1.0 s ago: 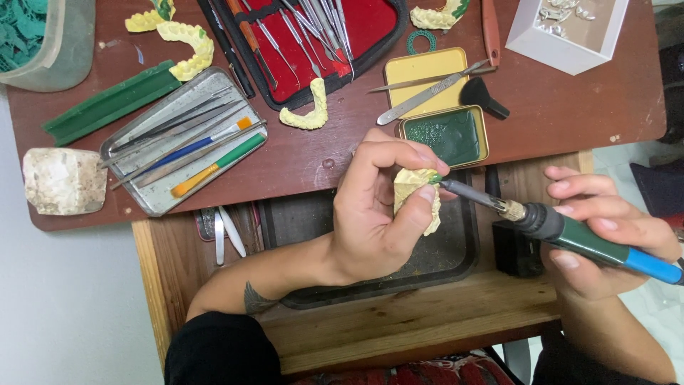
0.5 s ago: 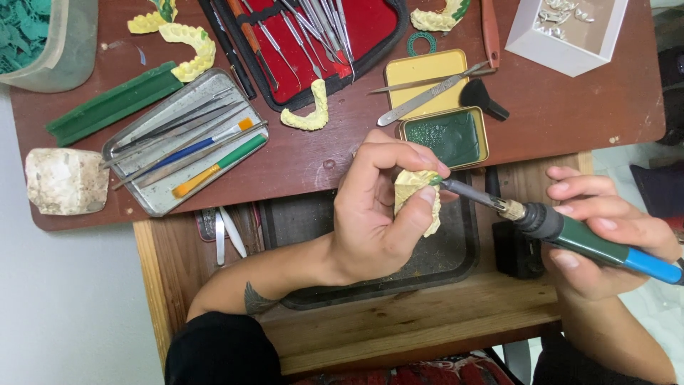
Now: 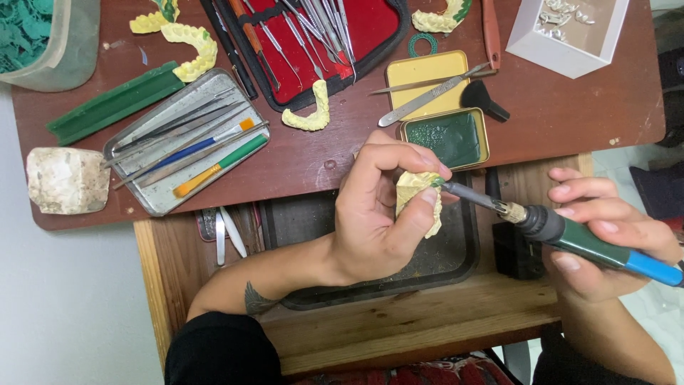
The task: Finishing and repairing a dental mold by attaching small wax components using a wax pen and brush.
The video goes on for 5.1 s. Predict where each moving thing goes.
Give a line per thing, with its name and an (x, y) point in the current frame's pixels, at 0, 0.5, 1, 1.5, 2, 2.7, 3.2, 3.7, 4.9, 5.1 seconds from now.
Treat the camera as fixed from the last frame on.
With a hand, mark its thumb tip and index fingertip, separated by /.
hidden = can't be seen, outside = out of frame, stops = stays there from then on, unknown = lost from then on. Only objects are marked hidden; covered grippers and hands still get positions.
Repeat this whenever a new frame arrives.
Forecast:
yellow dental mold with green wax: (418, 198) (419, 197) (419, 198) (419, 198) (420, 198) (411, 170) (404, 148) (412, 156) stops
green and blue wax pen: (569, 234) (569, 233) (569, 234) (571, 235) (572, 235) (597, 183) (558, 158) (558, 157) (545, 189) (543, 188)
left hand: (431, 190)/(422, 168) (430, 192)/(422, 169) (431, 191)/(423, 169) (431, 193)/(423, 171) (431, 193)/(423, 171) (418, 166)/(419, 147) (413, 151)/(403, 126) (421, 155)/(411, 133) (415, 155)/(396, 137) (415, 155)/(393, 139)
right hand: (561, 255)/(602, 228) (561, 254)/(601, 228) (559, 254)/(601, 228) (561, 256)/(602, 228) (563, 257)/(606, 229) (595, 194)/(622, 175) (548, 156)/(572, 151) (548, 153)/(570, 151) (533, 201)/(562, 182) (529, 201)/(558, 181)

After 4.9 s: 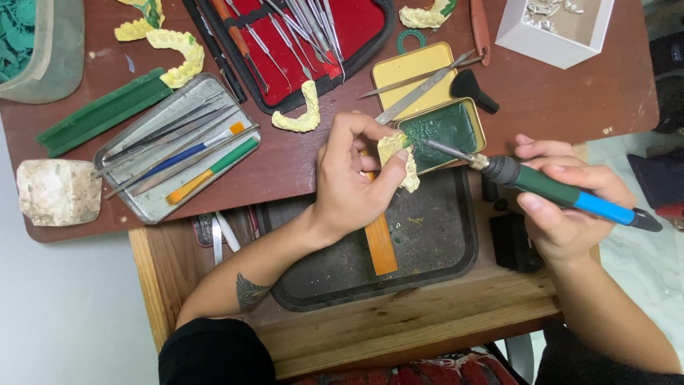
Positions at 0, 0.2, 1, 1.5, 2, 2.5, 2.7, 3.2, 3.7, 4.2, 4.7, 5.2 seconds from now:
green and blue wax pen: (534, 183) (532, 183) (526, 182) (525, 182) (525, 182) (530, 183) (538, 192) (530, 190) (530, 189) (534, 188) (570, 184) (585, 154)
left hand: (402, 155)/(383, 137) (403, 154)/(380, 140) (404, 154)/(379, 142) (403, 154)/(378, 143) (403, 155)/(379, 143) (401, 154)/(377, 144) (399, 155)/(376, 149) (402, 156)/(376, 151) (401, 158)/(374, 151) (400, 158)/(373, 151) (398, 167)/(374, 156) (406, 157)/(363, 147)
right hand: (522, 196)/(550, 175) (519, 195)/(546, 175) (514, 195)/(539, 174) (512, 194)/(539, 173) (511, 195)/(537, 174) (521, 197)/(550, 177) (528, 208)/(560, 186) (520, 205)/(548, 182) (520, 204)/(548, 181) (521, 203)/(551, 179) (561, 200)/(592, 176) (585, 173)/(609, 146)

